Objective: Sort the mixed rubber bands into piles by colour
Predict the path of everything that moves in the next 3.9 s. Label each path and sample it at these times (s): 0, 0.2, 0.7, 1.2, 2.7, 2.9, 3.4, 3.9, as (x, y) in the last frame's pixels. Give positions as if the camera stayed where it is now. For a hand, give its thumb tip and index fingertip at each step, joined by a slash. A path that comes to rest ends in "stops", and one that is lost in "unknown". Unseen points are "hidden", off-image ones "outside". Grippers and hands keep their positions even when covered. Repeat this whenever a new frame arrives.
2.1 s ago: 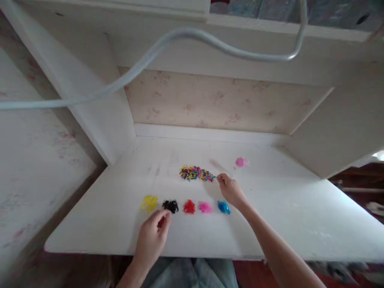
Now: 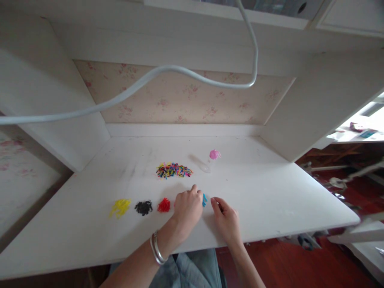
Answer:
black rubber band: hidden hidden hidden (188, 176) (174, 182) (148, 199) (141, 203) hidden
left hand: (197, 197)/(200, 199) (197, 196)/(199, 200) (149, 212)/(153, 205) (113, 214)/(119, 207) (118, 213)/(124, 207) (117, 214)/(124, 208) (118, 213)/(123, 208) (121, 213)/(126, 208)
right hand: (214, 200)/(210, 202) (213, 200)/(209, 203) (212, 199)/(210, 200) (190, 178)/(189, 177) (178, 184)/(178, 185) (152, 203)/(154, 206) (144, 204)/(149, 209) (202, 185)/(202, 186)

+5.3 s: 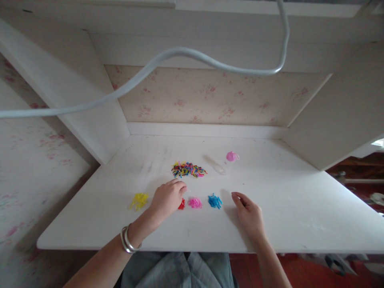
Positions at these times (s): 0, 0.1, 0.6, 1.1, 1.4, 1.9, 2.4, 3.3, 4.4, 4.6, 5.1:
pink rubber band: hidden hidden hidden hidden hidden hidden hidden hidden (205, 173) (204, 175) (199, 188)
left hand: (184, 187)/(186, 189) (191, 191)/(192, 194) (187, 182)/(183, 190) (145, 200)/(143, 209) (143, 205)/(135, 218) (144, 204)/(138, 217) (145, 204)/(139, 217) stops
right hand: (235, 196)/(232, 195) (235, 195)/(232, 195) (235, 195)/(232, 195) (224, 191)/(223, 192) (175, 180)/(176, 180) (167, 176)/(168, 174) (191, 187)/(190, 191) (207, 178)/(207, 177) (207, 174)/(207, 177) (206, 176)/(206, 180) (200, 186)/(202, 191)

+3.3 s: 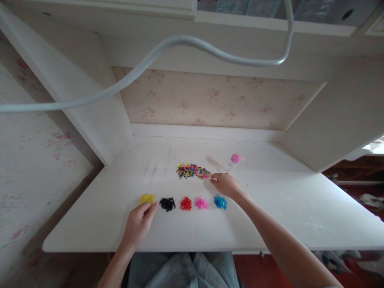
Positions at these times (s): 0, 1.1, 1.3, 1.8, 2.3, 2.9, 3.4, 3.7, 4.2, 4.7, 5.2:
pink rubber band: hidden (210, 174) (210, 176) (204, 190) (201, 195) hidden hidden hidden hidden hidden hidden
pink rubber band: hidden hidden hidden hidden (208, 175) (203, 193) (201, 195) hidden hidden hidden hidden
pink rubber band: hidden hidden hidden hidden hidden hidden hidden (205, 174) (208, 177) (207, 189) (203, 194)
left hand: (157, 205)/(150, 218) (157, 205)/(149, 218) (157, 205)/(148, 218) (157, 205)/(148, 218) (157, 204)/(148, 218) (157, 205)/(148, 218) (157, 205)/(149, 218) (157, 204)/(149, 217) (157, 205)/(149, 218) (158, 205)/(150, 218) (178, 184)/(175, 190)
right hand: (213, 179)/(212, 178) (212, 175)/(212, 179) (213, 178)/(211, 181) (207, 187)/(209, 192) (207, 176)/(208, 177) (207, 191)/(206, 193) (206, 179)/(205, 177) (204, 175)/(205, 177) (213, 175)/(213, 178) (211, 187)/(211, 194) (236, 187)/(233, 188)

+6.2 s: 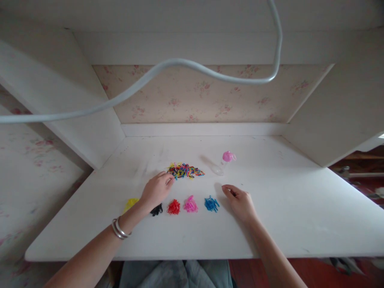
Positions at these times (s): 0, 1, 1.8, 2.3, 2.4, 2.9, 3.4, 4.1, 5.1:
blue rubber band: (176, 178) (206, 196) hidden hidden hidden hidden hidden hidden hidden
yellow rubber band: hidden hidden hidden (200, 173) (201, 174) (169, 187) (125, 202) hidden hidden
left hand: (173, 180)/(174, 181) (162, 205)/(154, 218) (149, 217)/(137, 230) (150, 216)/(138, 229) (150, 215)/(138, 230) (152, 217)/(141, 232) (158, 225)/(152, 240) (161, 212)/(152, 227) (168, 177)/(168, 178)
right hand: (225, 188)/(222, 189) (225, 189)/(222, 191) (191, 179)/(192, 179) (201, 173)/(203, 177) (203, 172)/(204, 177) (170, 186)/(172, 192) (126, 201)/(134, 205) (242, 197)/(242, 196) (234, 199)/(231, 200)

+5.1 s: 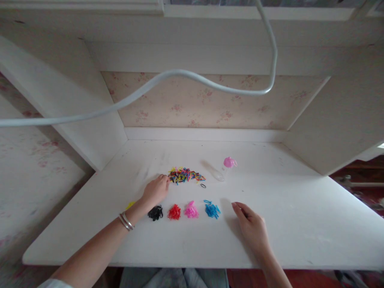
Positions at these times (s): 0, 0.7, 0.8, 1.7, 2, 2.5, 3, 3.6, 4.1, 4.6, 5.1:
black rubber band: (203, 186) (203, 186) (203, 186) (203, 186) (203, 186) (197, 186) (148, 204) (148, 204) hidden hidden hidden
yellow rubber band: (169, 178) (148, 188) (139, 199) hidden hidden hidden hidden hidden hidden hidden hidden
left hand: (169, 181)/(169, 183) (149, 184)/(148, 188) (140, 192)/(139, 196) (129, 212)/(124, 220) (135, 224)/(123, 242) (133, 227)/(120, 244) (134, 227)/(123, 244) (135, 225)/(123, 242) (171, 201)/(170, 202) (179, 183)/(176, 185) (173, 182)/(172, 182)
right hand: (235, 205)/(232, 206) (235, 206)/(232, 206) (235, 206)/(232, 206) (231, 203)/(229, 204) (209, 190)/(209, 190) (196, 188)/(196, 190) (153, 203)/(154, 205) (201, 191)/(200, 193) (233, 208)/(232, 206) stops

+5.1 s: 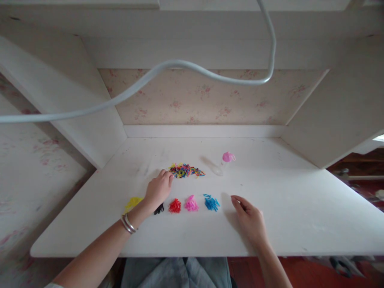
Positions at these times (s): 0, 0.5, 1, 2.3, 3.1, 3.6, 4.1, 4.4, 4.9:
blue rubber band: (172, 176) (209, 196) (206, 196) hidden hidden hidden hidden hidden hidden
yellow rubber band: hidden hidden hidden hidden hidden hidden (177, 168) (178, 172) (160, 179)
left hand: (172, 177)/(172, 178) (208, 195)/(206, 201) (160, 205)/(154, 218) (133, 215)/(130, 229) (132, 212)/(129, 228) (169, 180)/(170, 181) (177, 175)/(177, 177) (177, 175)/(178, 176) (160, 178)/(161, 178)
right hand: (234, 200)/(231, 198) (234, 199)/(231, 199) (232, 200)/(230, 199) (153, 194)/(155, 197) (217, 193)/(218, 193) (228, 201)/(227, 202) (231, 203)/(229, 204) stops

